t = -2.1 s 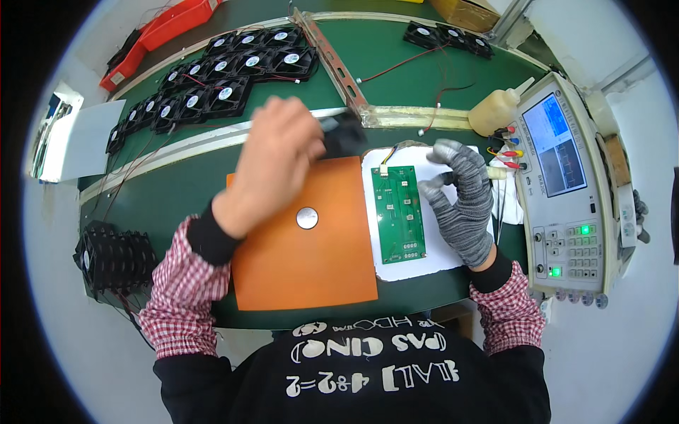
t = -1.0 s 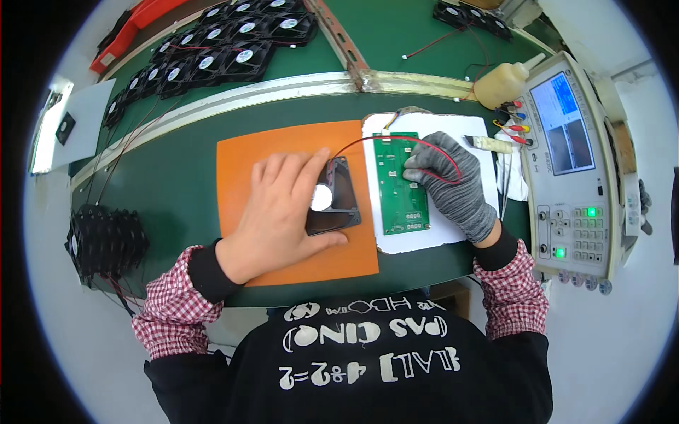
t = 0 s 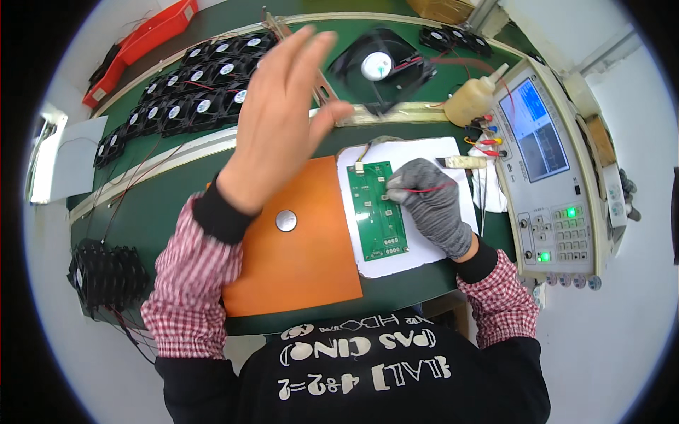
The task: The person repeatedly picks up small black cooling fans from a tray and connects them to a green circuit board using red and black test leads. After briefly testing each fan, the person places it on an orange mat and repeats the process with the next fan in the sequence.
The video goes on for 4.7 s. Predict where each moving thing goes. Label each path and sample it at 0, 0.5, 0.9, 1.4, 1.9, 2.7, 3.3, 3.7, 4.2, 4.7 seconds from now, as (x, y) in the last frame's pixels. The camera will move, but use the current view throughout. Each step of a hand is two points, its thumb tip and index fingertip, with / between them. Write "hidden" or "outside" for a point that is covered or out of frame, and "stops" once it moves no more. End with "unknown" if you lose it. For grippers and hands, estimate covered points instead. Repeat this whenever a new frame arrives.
small black cooling fan: (379, 69) (444, 39) stops
small black cooling fan: (238, 100) (358, 254) (227, 170) (305, 220) (208, 316) (401, 35) stops
small black cooling fan: (207, 108) (207, 108) (207, 108) (207, 108) (207, 108) (281, 103) (221, 166) (302, 208) (300, 214) (298, 224)
left hand: (351, 106)/(330, 46) (309, 274)/(315, 273) (227, 211)/(228, 204) (317, 256)/(311, 183) (266, 333)/(286, 289) (271, 136)/(264, 125) (216, 215)/(220, 204) (308, 239)/(289, 170) (309, 242)/(301, 175) (304, 240)/(297, 191)
right hand: (390, 196)/(393, 187) (372, 239)/(351, 205) (393, 191)/(390, 185) (377, 205)/(392, 192) (376, 207)/(388, 193) (390, 185)/(403, 148) (400, 186)/(397, 178) (387, 196)/(380, 183) (385, 207)/(365, 182) (388, 202)/(371, 185)

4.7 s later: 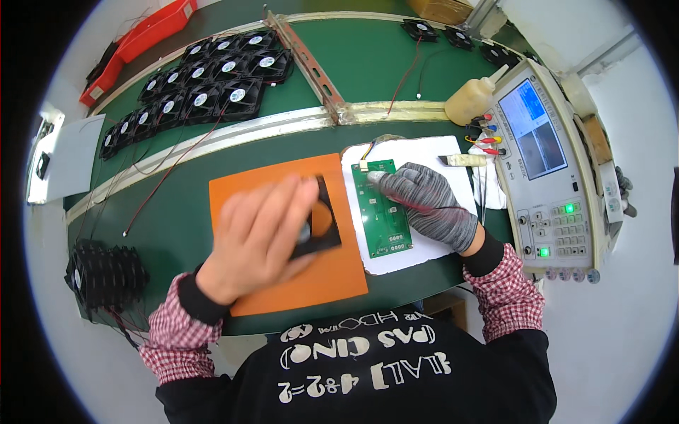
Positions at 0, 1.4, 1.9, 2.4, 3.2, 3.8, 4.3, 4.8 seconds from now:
small black cooling fan: (311, 220) (403, 36) stops
small black cooling fan: (240, 99) (298, 206) (302, 208) (324, 256) (444, 37) stops
small black cooling fan: (203, 104) (203, 104) (203, 104) (203, 104) (203, 104) (292, 211) (304, 203) (342, 301)
left hand: (310, 238)/(305, 188) (268, 254)/(271, 247) (267, 213)/(267, 186) (317, 279)/(302, 220) (284, 92)/(267, 65) (256, 255)/(258, 251) (282, 222)/(270, 186) (328, 351)/(300, 268)
right hand: (391, 200)/(375, 183) (411, 203)/(392, 192) (393, 196)/(390, 186) (389, 199)/(383, 193) (401, 186)/(404, 170) (396, 212)/(382, 203) (388, 199)/(388, 190) (386, 205)/(384, 193)

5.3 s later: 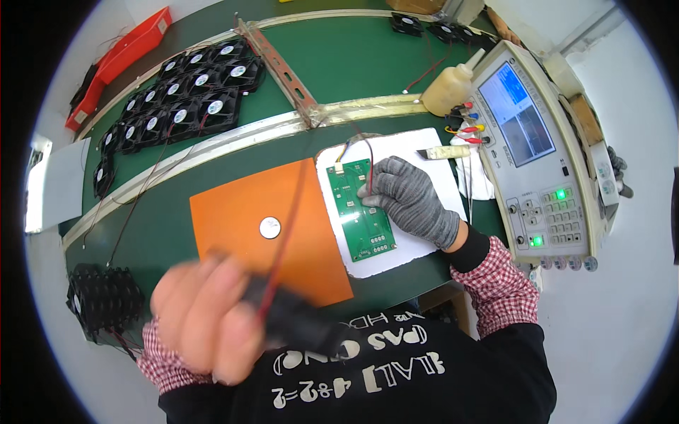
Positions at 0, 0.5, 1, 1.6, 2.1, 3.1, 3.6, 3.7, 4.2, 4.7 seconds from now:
small black cooling fan: (289, 316) (407, 33) stops
small black cooling fan: (217, 110) (261, 102) (194, 163) (291, 219) (212, 347) (346, 31) stops
small black cooling fan: (184, 119) (184, 119) (184, 119) (184, 119) (184, 119) (379, 319) (272, 229) (280, 227) (287, 226) (287, 226)
left hand: (291, 314)/(253, 257) (258, 127)/(254, 123) (191, 203)/(190, 197) (309, 254)/(282, 177) (254, 369)/(283, 290) (329, 337)/(332, 333) (243, 256)/(245, 253) (237, 238)/(240, 235) (302, 254)/(280, 183) (303, 254)/(282, 184)
right hand: (367, 205)/(369, 193) (391, 176)/(402, 138) (409, 176)/(393, 168) (377, 198)/(366, 191) (368, 203)/(365, 195) (361, 246)/(333, 217) (380, 191)/(378, 183) (377, 191)/(373, 182) (378, 202)/(364, 199) (382, 204)/(366, 195)

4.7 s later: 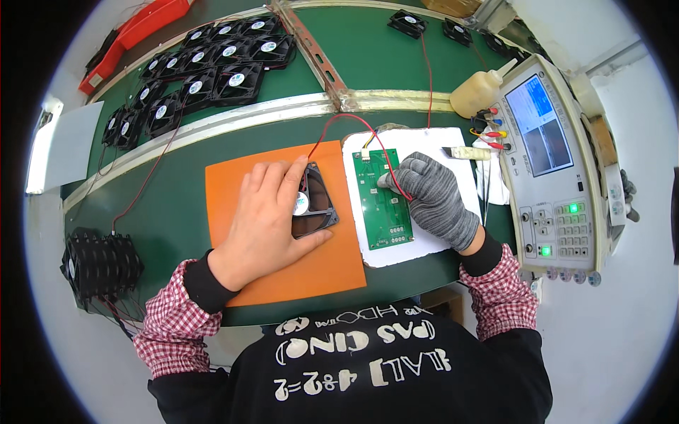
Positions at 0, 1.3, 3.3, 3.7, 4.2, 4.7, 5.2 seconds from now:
small black cooling fan: (306, 201) (445, 25) stops
small black cooling fan: (238, 84) (275, 83) (445, 32) stops
small black cooling fan: (197, 91) (197, 91) (197, 91) (336, 109) (217, 147) (302, 194) (336, 224)
left hand: (317, 231)/(307, 158) (275, 105)/(266, 102) (323, 84)/(305, 42) (310, 150)/(303, 148) (208, 198)/(210, 188) (311, 226)/(297, 154) (311, 262)/(300, 203)
right hand: (400, 193)/(386, 181) (407, 175)/(421, 139) (409, 171)/(410, 154) (407, 177)/(421, 130) (417, 176)/(411, 167) (392, 189)/(385, 174) (393, 190)/(380, 176)

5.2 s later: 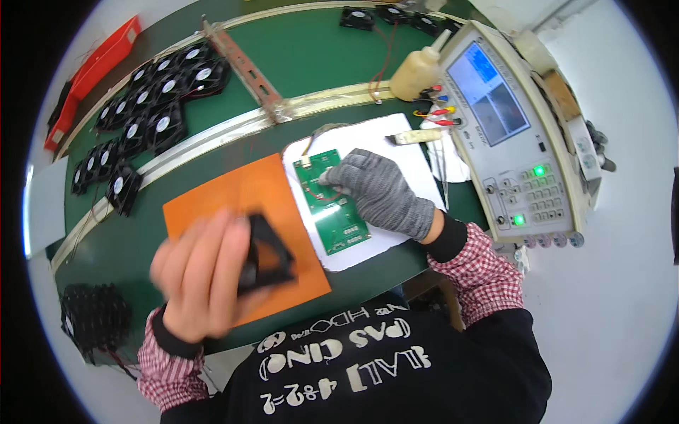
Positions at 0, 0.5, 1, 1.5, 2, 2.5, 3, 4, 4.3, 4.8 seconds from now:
small black cooling fan: (258, 254) (209, 354) (325, 24) stops
small black cooling fan: (167, 127) (167, 127) (167, 127) (275, 259) (235, 235) (231, 241) (168, 329) (344, 10) stops
small black cooling fan: (134, 136) (134, 136) (134, 136) (134, 136) (134, 136) (134, 136) (134, 136) (291, 190) (195, 199) (240, 220)
left hand: (264, 289)/(230, 239) (213, 316)/(176, 296) (208, 104)/(184, 94) (239, 284)/(241, 284) (220, 254)/(219, 242) (273, 265)/(233, 200) (187, 359)/(255, 322) (253, 226)/(252, 228) (184, 252)/(187, 242) (249, 252)/(224, 201)
right hand: (338, 193)/(320, 183) (334, 192)/(330, 186) (344, 171)/(342, 153) (338, 211)/(305, 193) (339, 185)/(337, 174) (338, 196)/(335, 182) (332, 194)/(332, 184) (325, 205)/(315, 148) (355, 188)/(340, 181) (335, 193)/(335, 181)

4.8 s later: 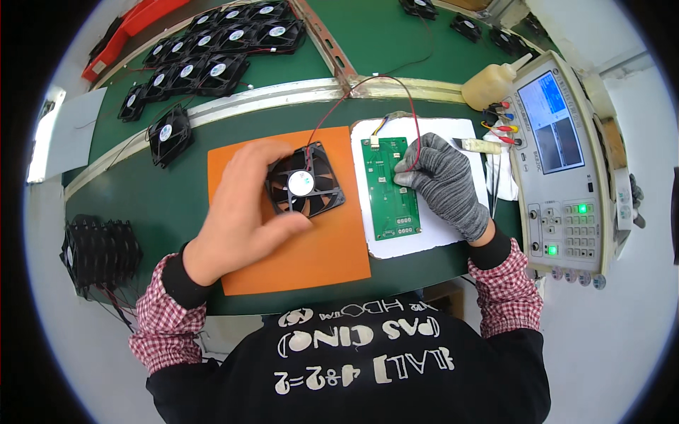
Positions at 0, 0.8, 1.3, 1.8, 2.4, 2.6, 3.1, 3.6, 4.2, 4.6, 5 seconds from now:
small black cooling fan: (303, 182) (238, 353) (395, 112) outside stops
small black cooling fan: (222, 73) (222, 73) (222, 73) (391, 206) (294, 193) (301, 194) (331, 264) (276, 411) outside stops
small black cooling fan: (188, 75) (188, 75) (188, 75) (188, 75) (188, 75) (188, 75) (188, 75) (188, 75) (241, 69) (327, 214) (272, 177)
left hand: (300, 218)/(290, 158) (271, 324)/(276, 277) (377, 162)/(356, 38) (323, 239)/(329, 234) (246, 205)/(252, 197) (300, 224)/(292, 160) (312, 277)/(291, 235) (249, 390)/(248, 318) (256, 73)/(248, 67) (277, 235)/(283, 231) (267, 221)/(264, 214)
right hand: (399, 181)/(402, 169) (393, 184)/(401, 175) (401, 178)/(409, 169) (391, 192)/(394, 148) (401, 176)/(403, 167) (395, 181)/(403, 170) (394, 186)/(401, 174) (391, 186)/(398, 175) (408, 164)/(418, 139) (400, 195)/(390, 174) (404, 173)/(402, 165)

